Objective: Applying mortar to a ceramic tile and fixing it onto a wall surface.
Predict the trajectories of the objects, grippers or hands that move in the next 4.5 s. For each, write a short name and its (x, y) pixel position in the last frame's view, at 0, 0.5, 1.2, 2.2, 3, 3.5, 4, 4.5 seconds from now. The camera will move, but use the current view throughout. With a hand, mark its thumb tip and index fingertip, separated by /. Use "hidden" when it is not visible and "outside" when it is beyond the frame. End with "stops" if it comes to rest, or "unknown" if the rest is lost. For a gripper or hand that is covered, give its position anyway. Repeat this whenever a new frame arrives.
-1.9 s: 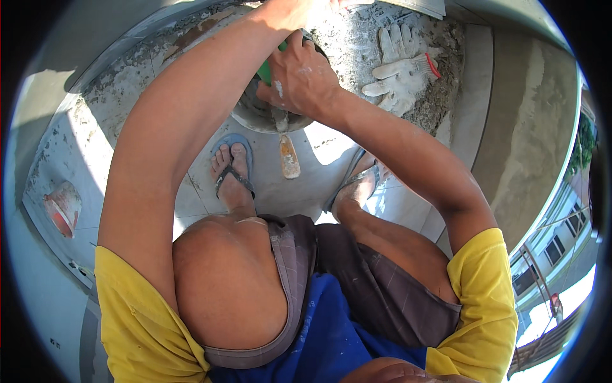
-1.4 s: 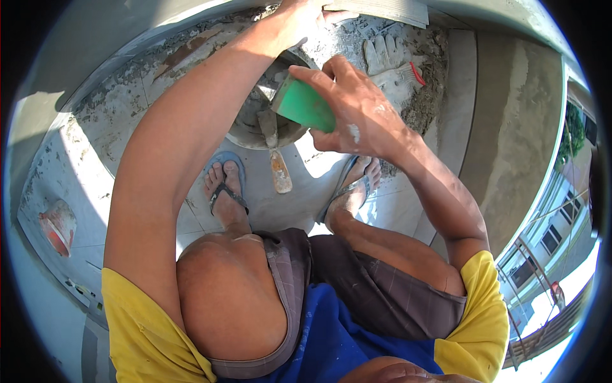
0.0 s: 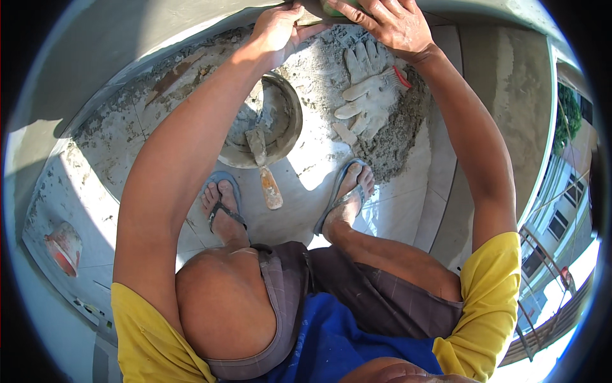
green plastic hand float: (338, 7) (339, 7) (410, 22) (244, 119) (365, 50) (412, 13) (420, 16) (426, 16)
narrow ceramic tile strip: (325, 16) (327, 17) (349, 15) hidden (332, 18) (353, 13) stops
left hand: (302, 4)/(317, 6) (296, 8)/(307, 10) (305, 3)/(319, 5) (317, 15)/(327, 12) (313, 3)/(329, 5) (308, 1)/(325, 6) stops
right hand: (368, 21)/outside (367, 25)/(337, 0) (421, 39)/(407, 7) (241, 137)/(254, 93) (381, 71)/(374, 24) (415, 28)/(394, 9) (419, 32)/(402, 9) (422, 32)/(405, 10)

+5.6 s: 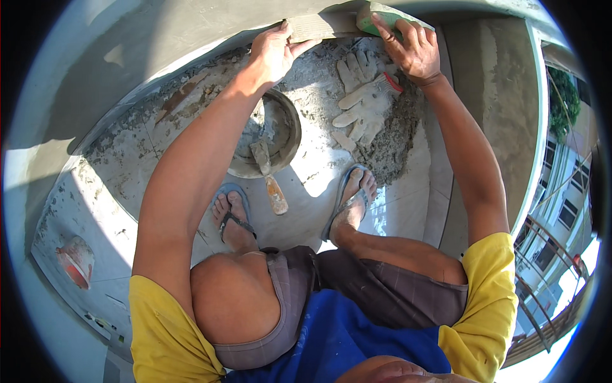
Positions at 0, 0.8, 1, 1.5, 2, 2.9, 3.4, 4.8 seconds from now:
green plastic hand float: (390, 20) (341, 13) (418, 29) (380, 66) (374, 67) (324, 76) (270, 102) (316, 35)
narrow ceramic tile strip: (333, 25) (304, 27) (338, 25) (335, 23) (332, 24) (268, 36) (197, 69) (117, 206)
left hand: (290, 21)/(303, 22) (282, 24)/(292, 21) (284, 23)/(294, 23) (293, 27)/(295, 25) (288, 29)/(291, 28) (216, 49)/(225, 46) (151, 93)/(159, 87) (43, 180)/(63, 150)
right hand: (394, 38)/(373, 18) (343, 36)/(311, 18) (411, 43)/(396, 18) (392, 73)/(386, 37) (383, 75)/(386, 32) (334, 89)/(329, 34) (284, 109)/(259, 53) (334, 36)/(330, 42)

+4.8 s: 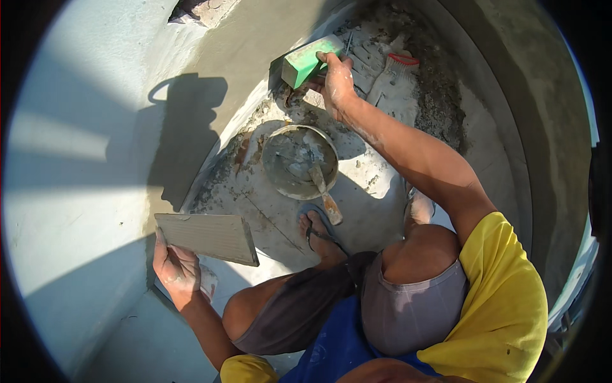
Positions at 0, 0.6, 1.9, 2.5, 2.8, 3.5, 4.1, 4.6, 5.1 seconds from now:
green plastic hand float: (310, 60) (309, 47) (240, 101) (253, 77) (242, 92) (281, 111) (292, 151) (313, 142) (395, 93)
narrow ceramic tile strip: (207, 237) (210, 219) (208, 194) (191, 196) (202, 177) (207, 190) (252, 201) (255, 198) (313, 111)
left hand: (155, 232)/(164, 215) (148, 231)/(160, 208) (142, 212)/(157, 188) (132, 219)/(145, 196) (141, 200)/(159, 174) (144, 203)/(161, 178) (214, 203)/(220, 198) (219, 202)/(222, 196) (257, 112)/(273, 113)
right hand: (321, 54)/(329, 56) (323, 38)/(328, 42) (243, 100)/(266, 74) (255, 78)/(281, 65) (243, 93)/(270, 72) (283, 121)/(285, 79) (304, 166)/(295, 144) (305, 163)/(300, 147) (413, 79)/(385, 72)

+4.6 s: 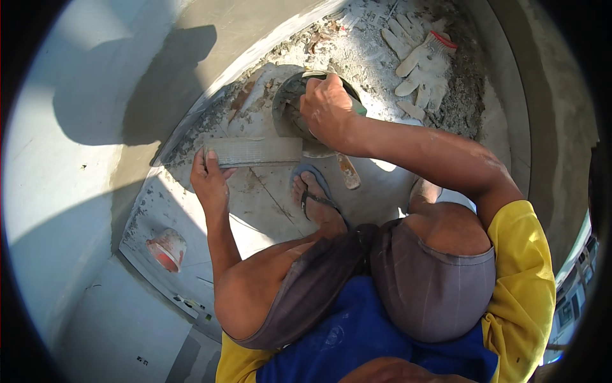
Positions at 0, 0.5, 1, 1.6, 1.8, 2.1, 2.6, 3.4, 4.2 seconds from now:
green plastic hand float: (335, 96) (441, 67) (457, 50) (439, 32) (436, 30) (436, 30) (456, 13) outside outside
narrow ceramic tile strip: (252, 150) (351, 60) (386, 6) outside outside outside outside outside outside
left hand: (209, 149)/(212, 143) (292, 43)/(304, 51) (342, 16)/(348, 15) (344, 1)/(347, 1) outside unknown
right hand: (321, 117)/(319, 99) (465, 60)/(432, 46) (480, 59)/(456, 28) (459, 39)/outside (457, 39)/outside (456, 37)/outside (457, 23)/outside outside outside

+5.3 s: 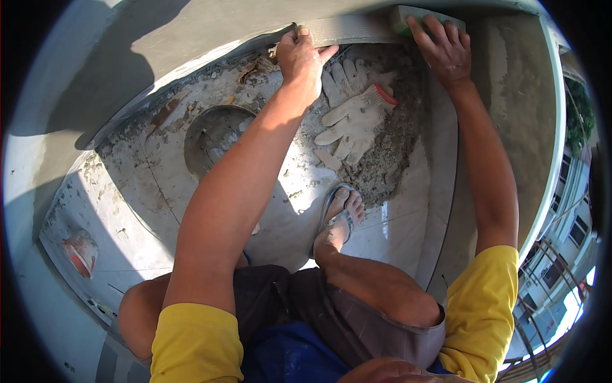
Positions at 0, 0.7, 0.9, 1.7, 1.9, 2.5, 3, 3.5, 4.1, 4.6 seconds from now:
green plastic hand float: (424, 22) (402, 86) (392, 77) (367, 79) (345, 81) (263, 117) (278, 129) (343, 130) (242, 158) (250, 164)
narrow ceramic tile strip: (352, 29) (350, 29) (350, 29) (324, 30) (299, 34) (203, 71) (226, 174) (167, 162) (148, 300) (169, 282)
left hand: (300, 29)/(312, 27) (297, 28)/(308, 29) (296, 29)/(308, 27) (266, 34)/(269, 31) (241, 42)/(243, 39) (151, 92)/(156, 88) (210, 80)/(218, 82) (159, 62)/(172, 60) (105, 283)/(112, 274) (139, 293)/(145, 285)
right hand: (418, 37)/(401, 21) (414, 87)/(424, 43) (406, 86)/(407, 37) (377, 90)/(379, 35) (353, 93)/(361, 34) (271, 132)/(260, 62) (298, 157)/(271, 88) (354, 133)/(341, 86) (267, 155)/(213, 118) (243, 169)/(230, 118)

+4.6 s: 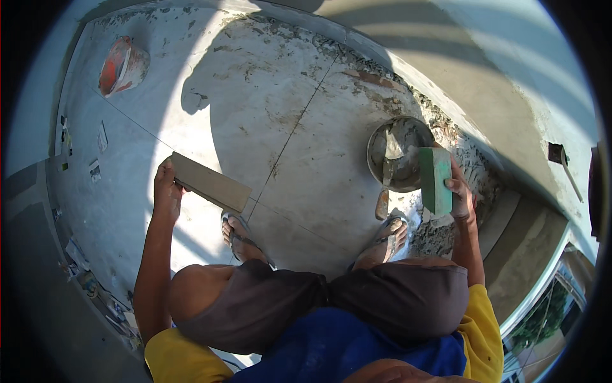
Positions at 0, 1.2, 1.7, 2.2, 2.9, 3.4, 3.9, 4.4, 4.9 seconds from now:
green plastic hand float: (436, 180) (367, 179) (365, 152) (367, 140) (368, 132) (370, 131) (371, 132) (379, 140) (381, 170)
narrow ceramic tile strip: (210, 182) (226, 175) (224, 176) (223, 175) (226, 173) stops
left hand: (169, 160)/(178, 159) (203, 163)/(207, 158) (205, 162)/(205, 154) (203, 159)/(206, 152) stops
right hand: (451, 183)/(438, 145) (357, 187)/(355, 159) (353, 159)/(352, 135) (355, 145)/(353, 125) (356, 140)/(355, 119) (358, 137)/(357, 117) (356, 139)/(359, 118) (367, 146)/(366, 126) (374, 170)/(370, 151)

